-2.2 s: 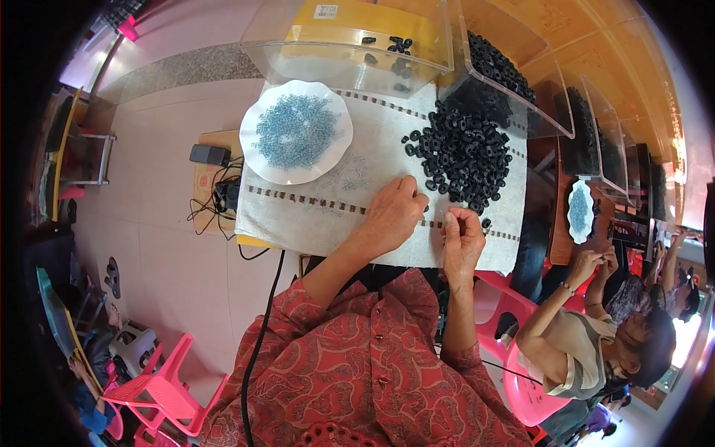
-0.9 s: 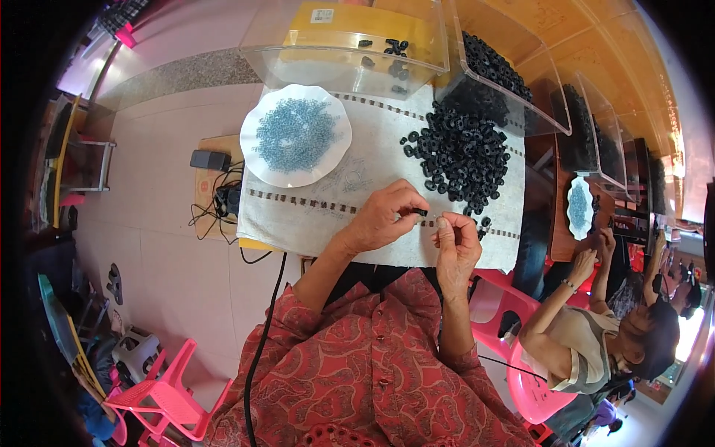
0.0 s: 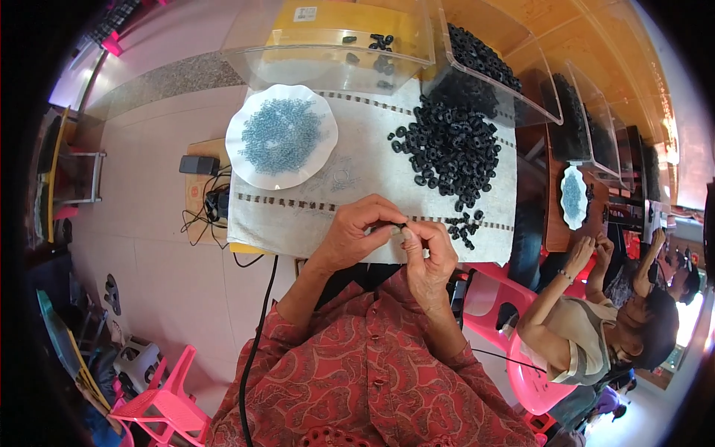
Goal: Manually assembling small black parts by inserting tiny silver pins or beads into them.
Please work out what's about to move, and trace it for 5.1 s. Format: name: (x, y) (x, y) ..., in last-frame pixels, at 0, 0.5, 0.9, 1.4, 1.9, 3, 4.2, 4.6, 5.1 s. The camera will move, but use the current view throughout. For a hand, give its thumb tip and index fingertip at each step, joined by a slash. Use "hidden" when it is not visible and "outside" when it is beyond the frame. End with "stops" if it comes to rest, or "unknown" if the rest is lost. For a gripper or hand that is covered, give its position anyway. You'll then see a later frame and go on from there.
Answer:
black oval plastic ring: (400, 227) (395, 224) (394, 213) (403, 210) (407, 214) (401, 223) (399, 253) (402, 237) (391, 223)
small black plastic insert: hidden hidden (449, 220) (436, 215) (416, 218) hidden hidden hidden hidden
left hand: (389, 228)/(401, 219) (391, 228)/(395, 216) (387, 217)/(394, 206) (395, 212)/(404, 201) (398, 214)/(408, 206) (393, 222)/(400, 218) (390, 250)/(396, 247) (389, 242)/(393, 236) (323, 217)/(326, 211)
right hand: (408, 231)/(410, 224) (403, 239)/(407, 219) (455, 226)/(455, 216) (441, 223)/(443, 217) (420, 222)/(421, 213) (408, 226)/(404, 224) (405, 255)/(405, 251) (407, 238)/(405, 236) (402, 224)/(401, 221)

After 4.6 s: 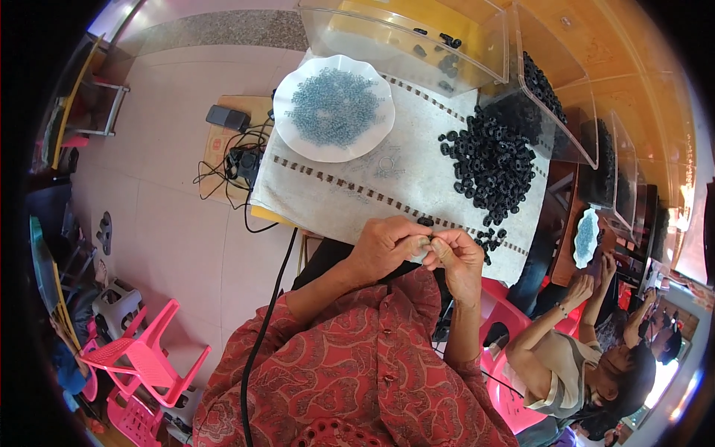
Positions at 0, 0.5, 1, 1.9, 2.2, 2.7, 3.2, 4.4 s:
black oval plastic ring: (431, 238) (421, 222) (420, 216) (422, 213) hidden hidden hidden hidden
left hand: (418, 240)/(424, 235) (359, 200)/(365, 195) (397, 175)/(397, 174) (418, 201)/(420, 199) (430, 210)/(430, 212) (451, 199)/(451, 193) (452, 196)/(452, 187) (445, 220)/(455, 214)
right hand: (436, 240)/(434, 238) (432, 225)/(431, 221) (432, 227)/(432, 222) (428, 222)/(434, 209) (434, 226)/(440, 212) (454, 222)/(456, 221) (458, 229)/(460, 226) (463, 229)/(468, 221)

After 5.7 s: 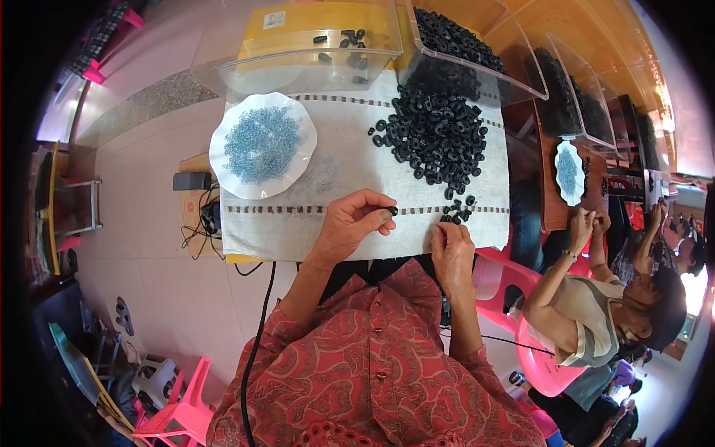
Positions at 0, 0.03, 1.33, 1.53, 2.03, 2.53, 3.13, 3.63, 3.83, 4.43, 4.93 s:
black oval plastic ring: (392, 211) (393, 211) (403, 217) (404, 219) (403, 218) (400, 220) (396, 246) (397, 236) (390, 222) (394, 217) (397, 213)
left hand: (385, 213)/(391, 206) (385, 214)/(392, 206) (395, 216)/(403, 211) (394, 218)/(402, 213) (393, 218)/(402, 213) (391, 220)/(397, 215) (389, 243)/(394, 241) (391, 237)/(396, 234) (386, 225)/(387, 219) (402, 222)/(403, 216) (393, 215)/(391, 208)
right hand: (436, 231)/(440, 227) (437, 231)/(440, 226) (415, 219)/(411, 215) (411, 222)/(410, 217) (411, 221)/(408, 217) (404, 222)/(400, 220) (402, 245)/(406, 244) (404, 233)/(405, 236) (412, 217)/(411, 217) (422, 180)/(428, 168) (426, 180)/(428, 167)

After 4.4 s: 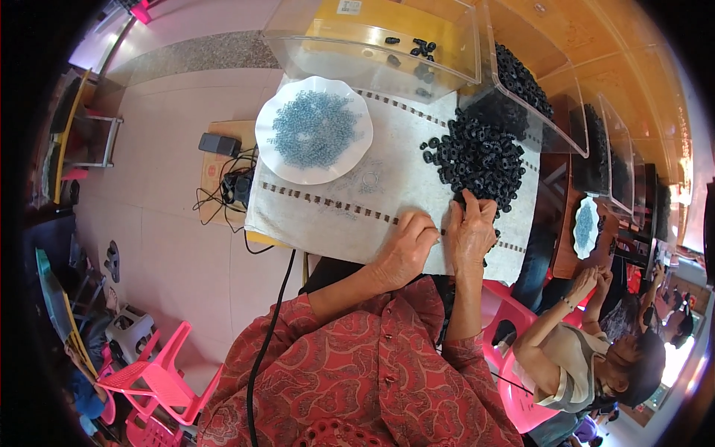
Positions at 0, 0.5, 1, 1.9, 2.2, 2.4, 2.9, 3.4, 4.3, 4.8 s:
black oval plastic ring: (427, 234) (431, 231) (429, 230) (370, 207) (388, 211) (405, 215) (422, 225) (401, 258) (417, 243) (424, 240)
left hand: (432, 240)/(435, 235) (427, 232)/(428, 225) (422, 230)/(424, 223) (368, 213)/(373, 200) (379, 215)/(389, 200) (397, 219)/(408, 206) (414, 229)/(425, 217) (396, 254)/(403, 249) (412, 243)/(420, 237) (419, 241)/(427, 236)
right hand: (459, 205)/(466, 195) (462, 206)/(467, 194) (458, 204)/(461, 199) (388, 193)/(390, 187) (406, 201)/(409, 199) (424, 220)/(426, 213) (433, 230)/(431, 222) (409, 261)/(411, 259) (475, 242)/(476, 234) (466, 241)/(468, 238)

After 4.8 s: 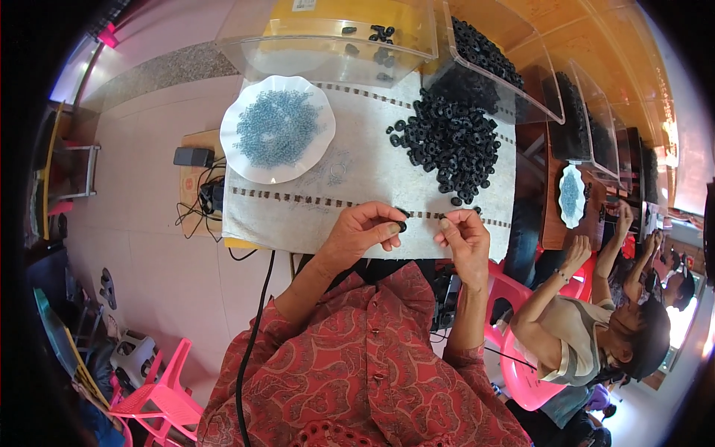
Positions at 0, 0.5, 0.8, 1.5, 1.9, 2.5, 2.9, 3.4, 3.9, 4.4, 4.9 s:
small black plastic insert: (440, 217) (421, 223) (417, 225) hidden hidden hidden hidden hidden hidden hidden hidden
right hand: (445, 222)/(447, 218) (426, 227)/(425, 219) (420, 229)/(420, 221) (414, 230)/(414, 224) (411, 227)/(412, 225) (408, 232)/(406, 229) (407, 233)/(409, 235) (413, 227)/(409, 218) (409, 228)/(405, 218) stops

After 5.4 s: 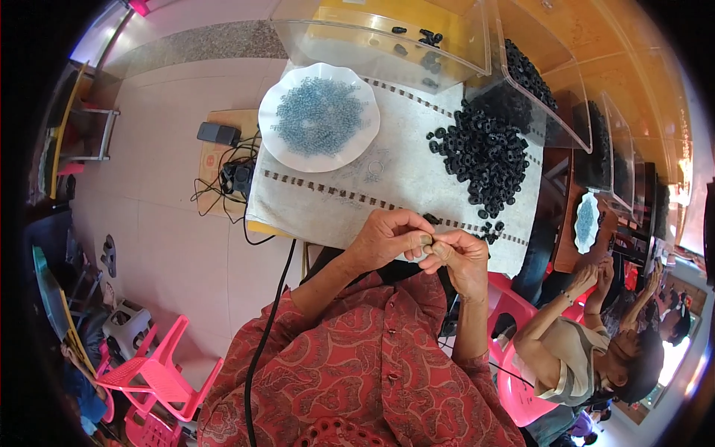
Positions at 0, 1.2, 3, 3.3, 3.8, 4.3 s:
black oval plastic ring: (432, 239) (431, 227) (431, 237) (431, 236) (412, 218) (415, 217)
left hand: (424, 235)/(429, 232) (422, 221)/(431, 218) (424, 230)/(431, 228) (423, 232)/(429, 230) (376, 188)/(379, 179) (371, 184)/(372, 174)
right hand: (438, 243)/(435, 239) (439, 236)/(436, 225) (433, 242)/(434, 236) (429, 240)/(432, 239) (422, 222)/(423, 216) (427, 219)/(429, 209)

